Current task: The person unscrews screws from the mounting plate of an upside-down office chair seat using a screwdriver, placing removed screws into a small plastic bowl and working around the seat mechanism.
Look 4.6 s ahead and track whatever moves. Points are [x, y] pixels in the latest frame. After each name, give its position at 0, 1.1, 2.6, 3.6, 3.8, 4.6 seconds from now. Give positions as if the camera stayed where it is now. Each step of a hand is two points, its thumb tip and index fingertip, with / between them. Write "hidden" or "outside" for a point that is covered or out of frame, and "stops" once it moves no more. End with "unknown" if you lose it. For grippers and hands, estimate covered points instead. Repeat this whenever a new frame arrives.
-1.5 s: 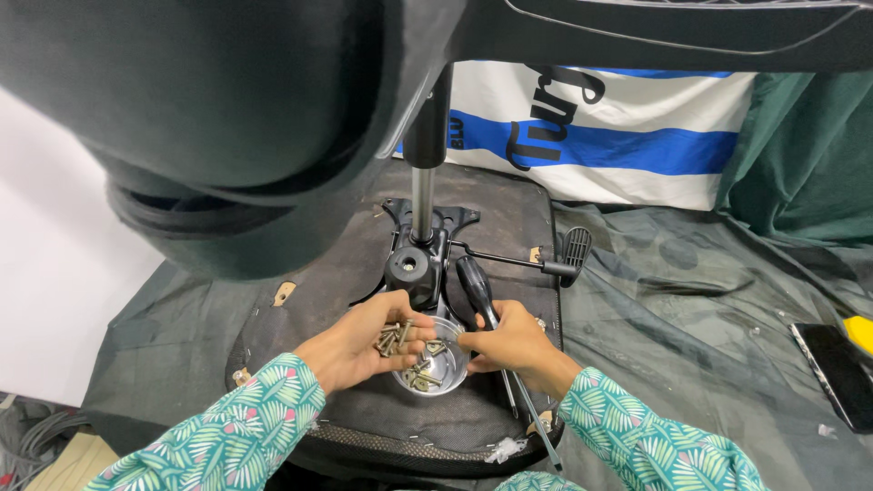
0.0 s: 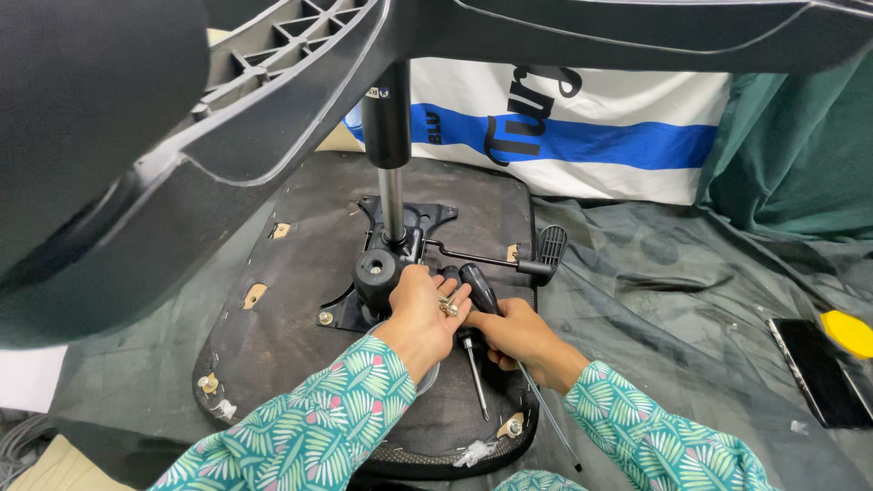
long black-handled screwdriver: [510, 349] [480, 334] [440, 308] [445, 253] [440, 263] [422, 269]
handful of metal screws: [447, 306] hidden hidden [381, 382] [381, 382] hidden
left hand: [423, 266]/[441, 275] [433, 323]/[429, 326] [390, 369]/[386, 355] [325, 334]/[348, 331] [341, 334]/[353, 336] [404, 366]/[399, 364]
right hand: [466, 313]/[483, 332] [445, 317]/[449, 329] [403, 317]/[420, 331] [400, 239]/[427, 264] [400, 254]/[415, 273] [384, 270]/[402, 289]

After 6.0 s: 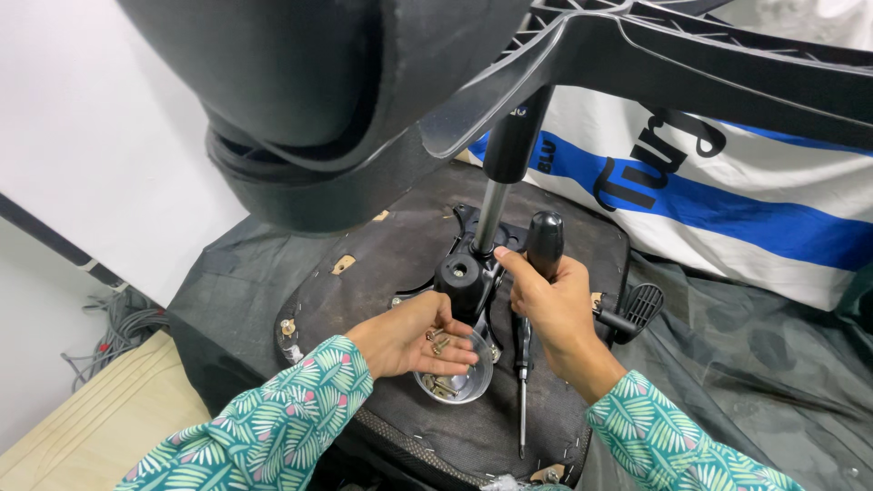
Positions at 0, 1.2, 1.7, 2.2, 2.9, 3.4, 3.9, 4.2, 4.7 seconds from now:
long black-handled screwdriver: [540, 270] [566, 262] [560, 279] [542, 273] [366, 265] [329, 267] [296, 248] [286, 250] [273, 252]
small clear plastic bowl: [454, 368] [454, 368] [454, 368] [455, 366] [428, 361] stops
handful of metal screws: [438, 342] [457, 363] [441, 373] stops
left hand: [448, 320]/[465, 334] [467, 340]/[465, 343] [437, 324]/[438, 315] [429, 334]/[422, 341] [301, 315]/[301, 308] [291, 330]/[290, 317] [291, 329]/[288, 315] [289, 331]/[289, 319] [290, 330]/[293, 327]
right hand: [503, 252]/[508, 271] [540, 225]/[557, 266] [522, 248]/[541, 287] [494, 237]/[522, 283] [357, 220]/[333, 263] [300, 277]/[316, 252] [272, 252]/[284, 245] [259, 256]/[272, 250] [250, 262]/[261, 248]

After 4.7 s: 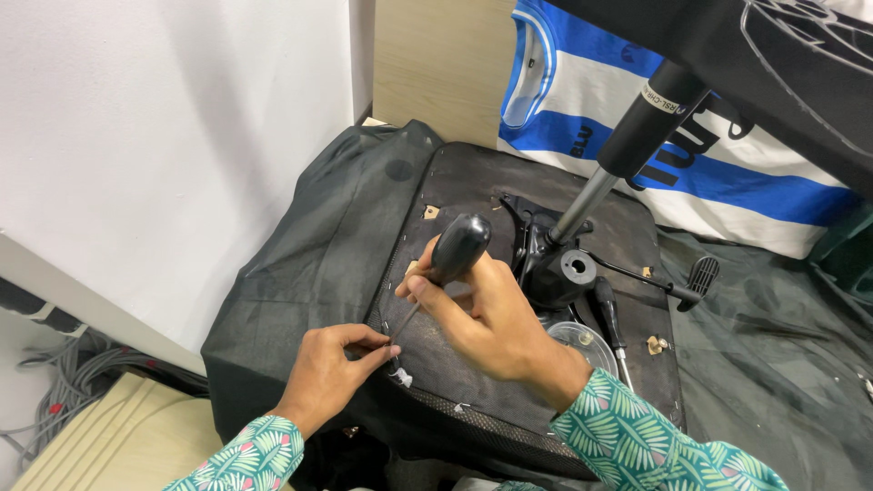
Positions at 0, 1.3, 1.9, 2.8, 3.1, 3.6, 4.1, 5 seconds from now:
long black-handled screwdriver: [441, 270] [433, 271] [418, 273] [432, 244] [414, 335] [416, 333] [406, 328] [441, 245]
right hand: [417, 284]/[419, 266] [412, 298]/[407, 249] [373, 304]/[404, 280] [403, 244]/[409, 252] [392, 344]/[399, 344] [393, 345]/[404, 347] [401, 322]/[401, 341] [423, 252]/[422, 225]

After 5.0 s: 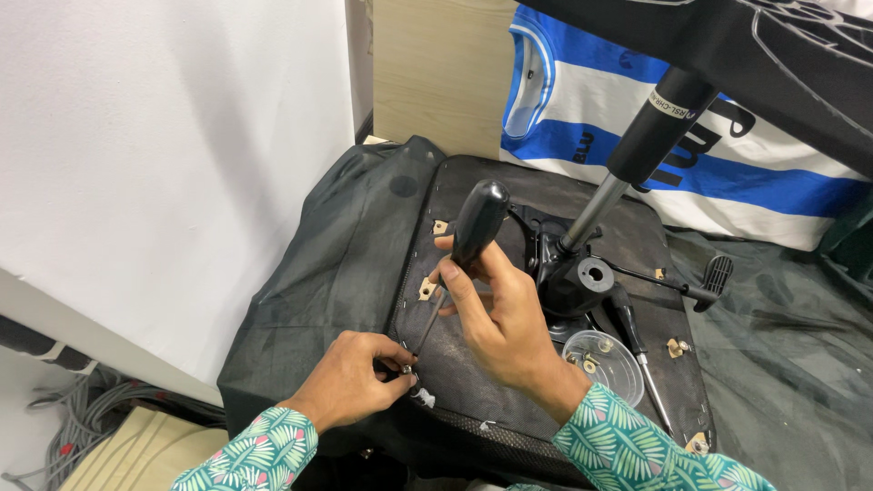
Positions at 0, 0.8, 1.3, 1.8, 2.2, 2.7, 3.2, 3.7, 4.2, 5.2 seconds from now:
long black-handled screwdriver: [460, 262] [468, 288] [470, 289] [466, 297] [462, 298] [456, 305] [439, 292] [414, 277] [425, 273] [434, 286]
right hand: [444, 270]/[438, 243] [448, 310]/[445, 293] [452, 317]/[448, 305] [449, 322]/[444, 317] [444, 326]/[436, 322] [439, 335]/[433, 326] [428, 326]/[417, 314] [404, 302]/[388, 299] [394, 304]/[402, 285] [400, 309]/[415, 282]

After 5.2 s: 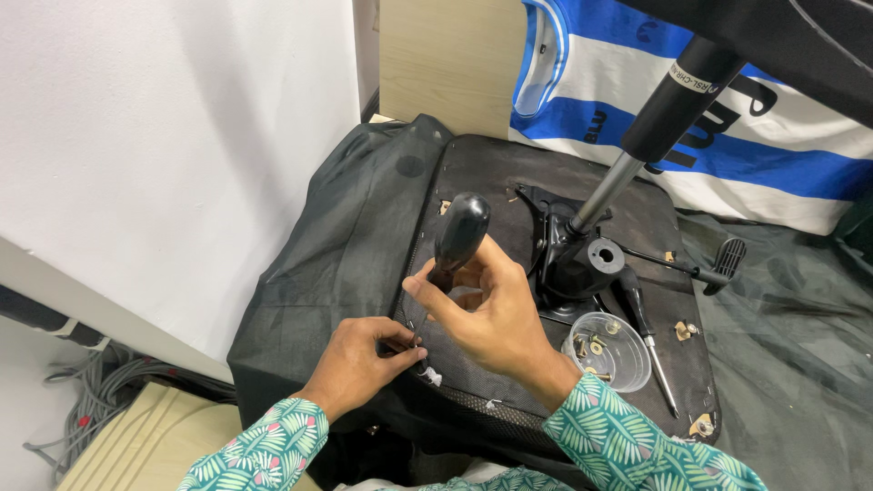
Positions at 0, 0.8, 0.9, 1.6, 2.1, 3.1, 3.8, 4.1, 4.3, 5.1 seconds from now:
long black-handled screwdriver: [447, 265] [435, 266] [439, 271] [454, 322] [454, 321] [453, 323] [474, 217] [479, 239] [472, 246] [460, 258]
right hand: [413, 287]/[428, 260] [414, 292]/[415, 269] [408, 297]/[421, 273] [428, 338]/[435, 323] [426, 346]/[437, 327] [431, 328]/[433, 326] [462, 219]/[453, 212] [465, 246]/[455, 238] [457, 255]/[448, 248] [413, 280]/[440, 265]

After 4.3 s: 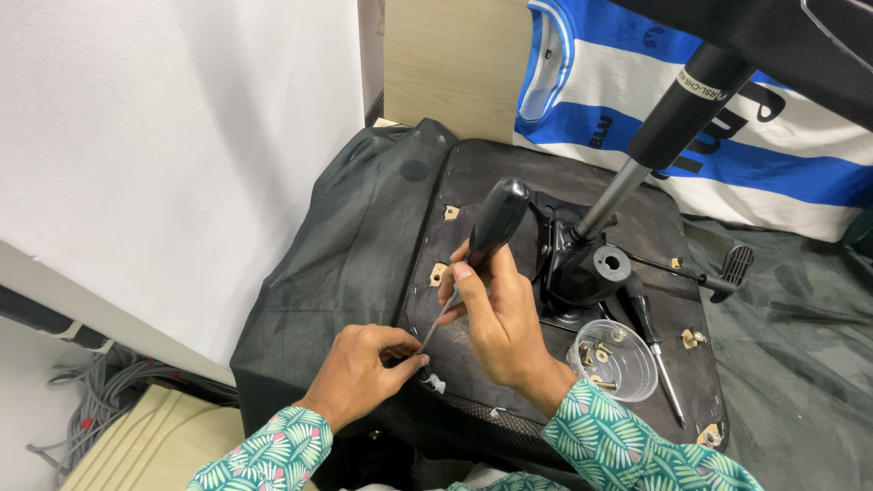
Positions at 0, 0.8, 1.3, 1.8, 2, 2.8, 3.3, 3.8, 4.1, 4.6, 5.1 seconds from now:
long black-handled screwdriver: [477, 256] [465, 269] [441, 269] [478, 239] [467, 322] [458, 334] [457, 339] [458, 340] [460, 321] [465, 249] [472, 259]
right hand: [462, 266]/[452, 258] [417, 290]/[444, 275] [419, 294]/[418, 275] [450, 250]/[452, 261] [443, 331]/[459, 332] [428, 359]/[457, 350] [438, 356]/[454, 352] [442, 358]/[453, 352] [446, 315]/[445, 327] [448, 260]/[441, 250] [441, 277]/[455, 262]

